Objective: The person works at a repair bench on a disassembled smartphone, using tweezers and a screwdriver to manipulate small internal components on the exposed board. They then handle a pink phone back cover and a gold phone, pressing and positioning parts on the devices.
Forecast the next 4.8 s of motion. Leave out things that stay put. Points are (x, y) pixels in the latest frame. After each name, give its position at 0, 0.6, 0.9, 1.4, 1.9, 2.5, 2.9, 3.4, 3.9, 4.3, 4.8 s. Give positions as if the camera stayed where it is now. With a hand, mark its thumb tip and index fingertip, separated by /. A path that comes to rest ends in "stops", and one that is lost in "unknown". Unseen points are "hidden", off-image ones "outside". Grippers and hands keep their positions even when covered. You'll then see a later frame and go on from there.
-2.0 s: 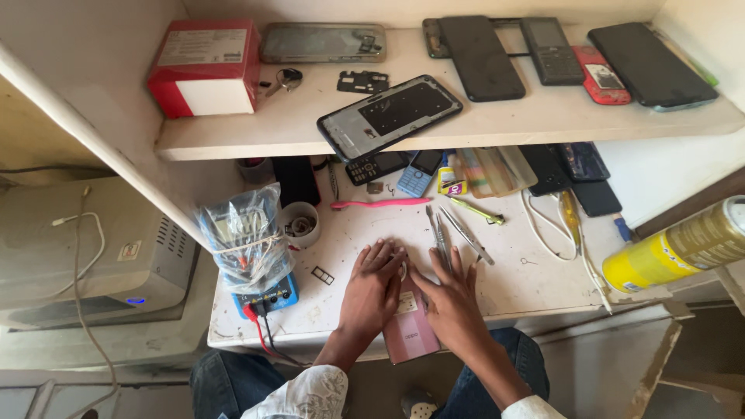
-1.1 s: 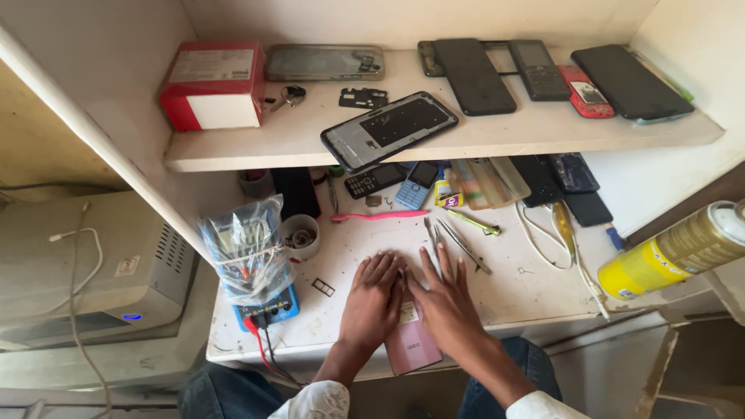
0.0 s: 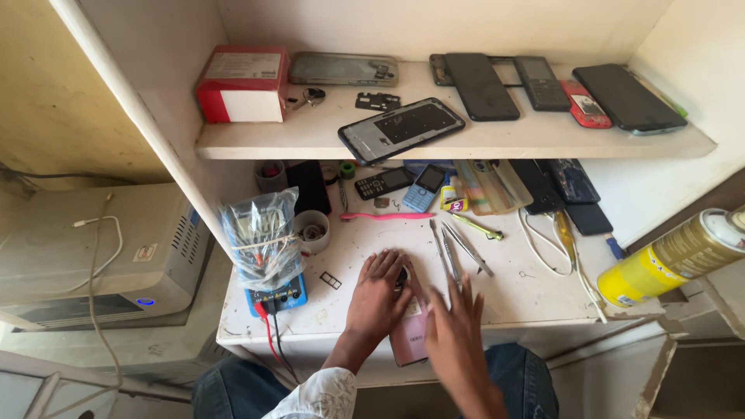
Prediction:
translucent yellowish phone case: (508, 185) (508, 185) (508, 185) (508, 185) (508, 185) (508, 185) (508, 185) (507, 194) (506, 234) (482, 287) (455, 296)
left hand: (408, 288)/(402, 254) (403, 285)/(404, 257) (401, 283)/(403, 254) (401, 288)/(402, 257) (404, 287)/(402, 260) (404, 286)/(400, 259) (405, 292)/(403, 269) (405, 297)/(402, 269) (404, 294)/(403, 268) (403, 289)/(404, 260) (373, 285)/(367, 257)
right hand: (431, 313)/(430, 287) (398, 331)/(424, 298) (403, 325)/(419, 288) (413, 301)/(410, 271) (415, 295)/(407, 269) (414, 299)/(414, 276) (461, 259)/(468, 242) (502, 205)/(505, 211) (512, 292)/(509, 293) (500, 344)/(489, 336) (478, 350)/(481, 324)

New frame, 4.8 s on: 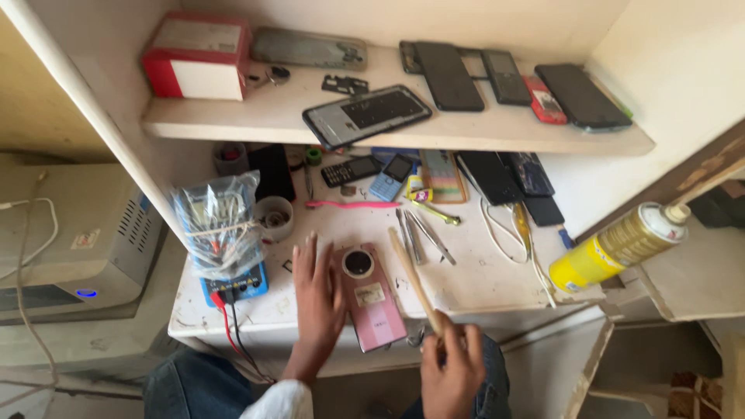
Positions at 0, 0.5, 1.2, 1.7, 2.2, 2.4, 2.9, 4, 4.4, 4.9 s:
pink smartphone with round camera: (370, 297) (371, 297) (379, 337) (383, 384) (374, 407) (377, 413) (379, 417) (368, 391) stops
translucent yellowish phone case: (416, 283) (370, 295) (379, 339) (382, 387) (371, 413) (374, 418) outside (364, 393) stops
left hand: (336, 273)/(330, 245) (351, 318)/(353, 322) (363, 373)/(366, 367) (362, 371)/(354, 343) (346, 358)/(351, 357) (347, 359)/(356, 363) (341, 361)/(356, 369) (340, 359)/(345, 334) (338, 358)/(347, 339) (335, 353)/(339, 335)
right hand: (437, 335)/(440, 310) (392, 365)/(381, 321) (406, 336)/(399, 328) (402, 336)/(391, 326) (383, 347)/(372, 356) (389, 348)/(373, 354) (400, 340)/(372, 362) (386, 355)/(372, 356) (382, 352)/(374, 361) (387, 355)/(373, 350)

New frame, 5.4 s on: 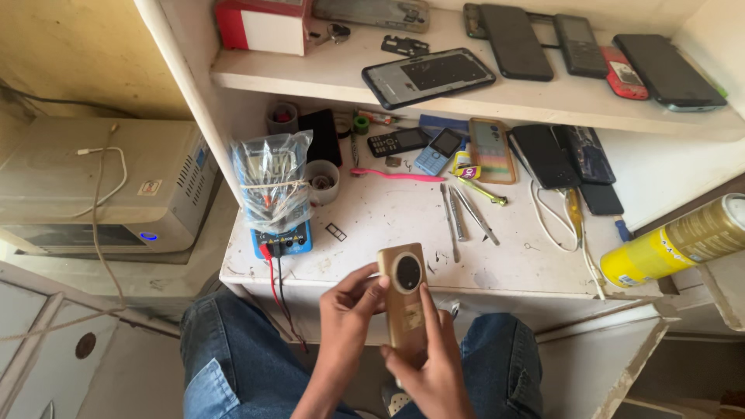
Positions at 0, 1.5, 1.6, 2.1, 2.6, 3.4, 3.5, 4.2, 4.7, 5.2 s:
pink smartphone with round camera: (405, 304) (430, 321) (430, 321) (425, 328) (428, 327) (416, 335) (415, 328) (389, 310) (376, 287) (390, 285)
translucent yellowish phone case: (405, 304) (430, 321) (430, 321) (425, 328) (424, 325) (409, 333) (406, 322) (389, 310) (376, 287) (390, 285)
left hand: (384, 282)/(384, 265) (391, 319)/(408, 296) (388, 320)/(406, 295) (391, 317)/(405, 297) (423, 335)/(423, 306) (410, 321)/(407, 305) (409, 318)/(405, 302) (362, 297)/(362, 284) (398, 311)/(375, 286) (380, 279)/(393, 271)
right hand: (385, 351)/(428, 285) (410, 325)/(407, 306) (411, 321)/(406, 304) (416, 325)/(414, 302) (452, 311)/(423, 311) (441, 305)/(411, 313) (440, 309)/(409, 312) (427, 313)/(388, 311) (397, 305)/(387, 294) (394, 329)/(403, 298)

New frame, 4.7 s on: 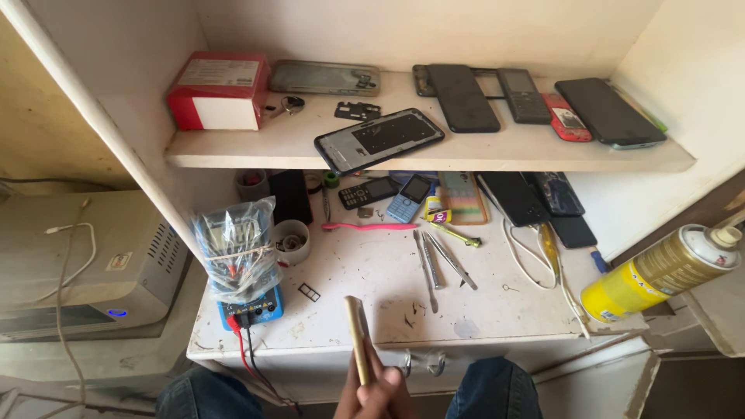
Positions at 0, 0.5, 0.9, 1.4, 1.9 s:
pink smartphone with round camera: (361, 341) (374, 339) (412, 322) (496, 220) hidden
translucent yellowish phone case: (361, 341) (374, 339) (412, 322) (496, 220) hidden
left hand: (384, 367)/(359, 341) (361, 337)/(374, 324) (369, 296)/(364, 281) (374, 315)/(371, 291) (376, 326)/(372, 299)
right hand: (384, 359)/(375, 346) (382, 386)/(391, 349) (423, 369)/(428, 326) (505, 246)/(511, 214) (456, 240)/(455, 209)

